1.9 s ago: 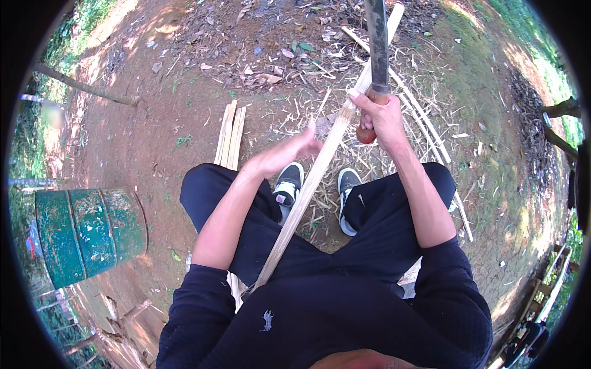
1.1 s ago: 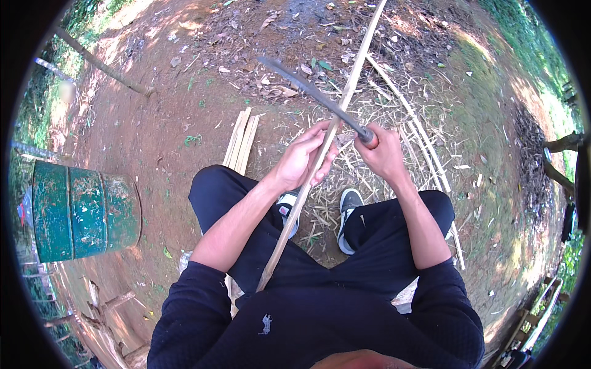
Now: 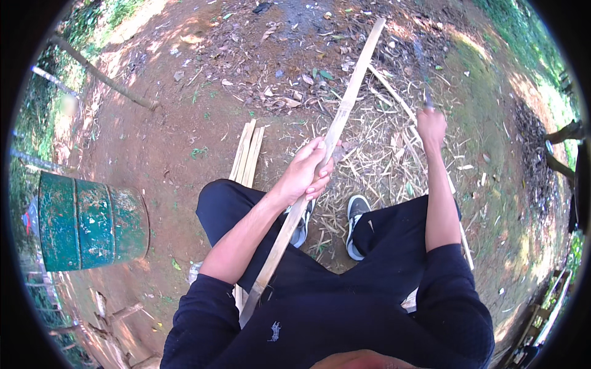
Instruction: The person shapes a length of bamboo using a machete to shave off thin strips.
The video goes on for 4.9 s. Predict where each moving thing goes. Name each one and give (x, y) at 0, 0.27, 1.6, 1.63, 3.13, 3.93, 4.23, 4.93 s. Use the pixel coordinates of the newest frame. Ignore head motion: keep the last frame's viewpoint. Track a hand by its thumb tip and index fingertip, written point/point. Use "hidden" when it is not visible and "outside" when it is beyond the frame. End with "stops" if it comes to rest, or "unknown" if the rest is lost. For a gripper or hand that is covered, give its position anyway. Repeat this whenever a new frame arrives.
machete with wooden handle: (425, 83) (430, 85) (306, 134) (306, 131) (325, 107) (429, 100) (415, 104) (442, 80)
long flat bamboo strip: (324, 155) (322, 152) (327, 158) (326, 157) (320, 153) (322, 152) (286, 149) (259, 117)
left hand: (321, 144)/(339, 146) (326, 141)/(340, 138) (341, 167)/(339, 161) (341, 165)/(339, 159) (299, 129)/(338, 157) (315, 134)/(332, 159) (279, 109)/(300, 118) (286, 111)/(293, 109)
right hand: (422, 112)/(422, 120) (419, 117)/(420, 127) (358, 152)/(366, 152) (357, 152)/(365, 152) (366, 143)/(370, 144) (415, 118)/(415, 122) (400, 125)/(406, 128) (431, 113)/(435, 128)

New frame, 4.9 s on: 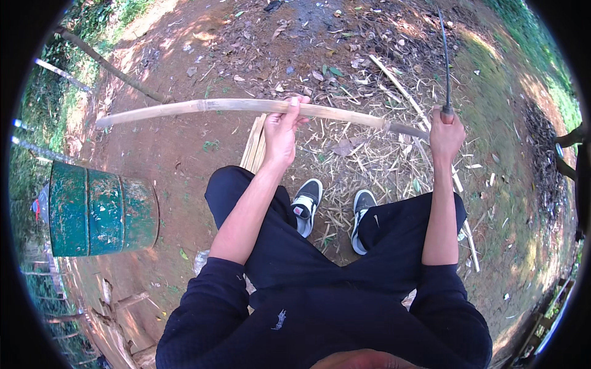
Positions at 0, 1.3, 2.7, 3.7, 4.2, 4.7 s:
machete with wooden handle: (447, 74) (403, 78) (312, 102) (319, 103) (365, 83) (327, 114)
long flat bamboo strip: (268, 106) (279, 125) (285, 144) (283, 139) stops
left hand: (293, 101)/(300, 99) (331, 122)/(329, 109) (314, 124)/(315, 120) (311, 121)/(310, 111) (303, 125)/(304, 118) (302, 123)/(306, 118)
right hand: (437, 107)/(441, 122) (389, 107)/(393, 104) (351, 133)/(357, 132) (363, 133)/(367, 134) (391, 119)/(394, 123) (369, 132)/(375, 132)

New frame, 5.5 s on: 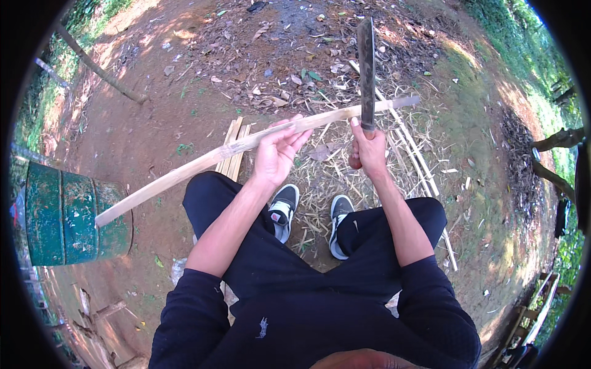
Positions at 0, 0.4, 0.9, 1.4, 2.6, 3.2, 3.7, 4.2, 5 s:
machete with wooden handle: (368, 88) (415, 104) (402, 100) (298, 114) (296, 125) (355, 92) (407, 104) (409, 108) (416, 109)
long flat bamboo strip: (260, 137) (308, 142) (318, 144) (302, 148) (279, 154) (266, 153) (258, 151) (292, 146) (289, 150)
left hand: (291, 129)/(289, 119) (324, 145)/(326, 165) (335, 140)/(324, 141) (320, 147)/(310, 152) (294, 145)/(287, 150) (281, 143)/(278, 149) (272, 143)/(266, 153) (276, 141)/(255, 179) (343, 125)/(329, 139)
right hand: (353, 121)/(356, 137) (382, 112)/(383, 122) (370, 115)/(370, 125) (344, 148)/(350, 150) (343, 143)/(346, 145) (378, 130)/(379, 134) (406, 133)/(405, 140) (399, 108)/(383, 110) (404, 108)/(390, 117)

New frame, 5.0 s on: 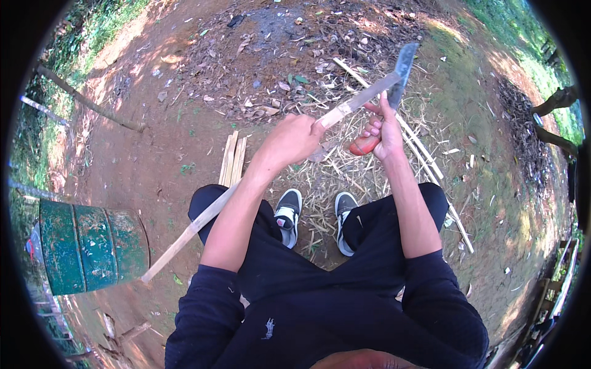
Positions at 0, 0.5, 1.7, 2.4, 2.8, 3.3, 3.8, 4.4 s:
machete with wooden handle: (395, 94) (325, 91) (281, 134) (266, 126) (270, 135) (303, 124) (268, 124) (462, 113)
long flat bamboo strip: (275, 157) (265, 181) (260, 188) (255, 180) (257, 180) (261, 177) (262, 183) (230, 186)
left hand: (321, 124)/(311, 140) (301, 144)/(298, 160) (291, 145)/(290, 158) (280, 144)/(283, 156) (284, 144)/(285, 155) (290, 134)/(290, 147) (296, 139)/(302, 146) (255, 149)/(263, 156)
right hand: (383, 96)/(371, 108) (358, 127)/(360, 133) (336, 139)/(339, 138) (321, 142)/(324, 143) (325, 145)/(328, 138) (353, 133)/(358, 126) (326, 135)/(327, 134) (435, 113)/(433, 118)

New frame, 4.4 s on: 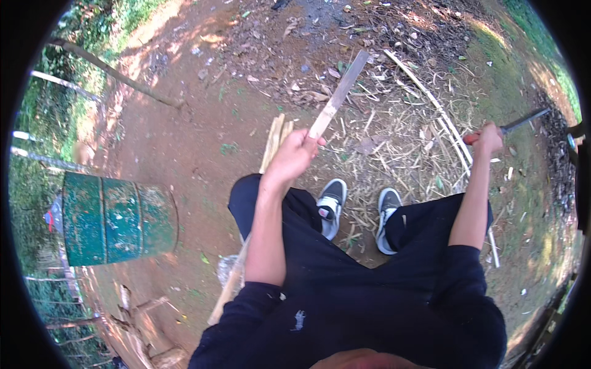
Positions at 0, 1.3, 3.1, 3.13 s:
machete with wooden handle: (513, 125) (414, 88) (338, 120) (337, 119)
long flat bamboo strip: (284, 172) (305, 171) (319, 179) (317, 178)
left hand: (315, 135)/(323, 143) (335, 133)/(336, 152) (359, 134)/(352, 148) (355, 135)/(349, 148)
right hand: (487, 120)/(485, 125) (423, 114)/(425, 118) (390, 133)/(396, 128) (395, 129)/(399, 125)

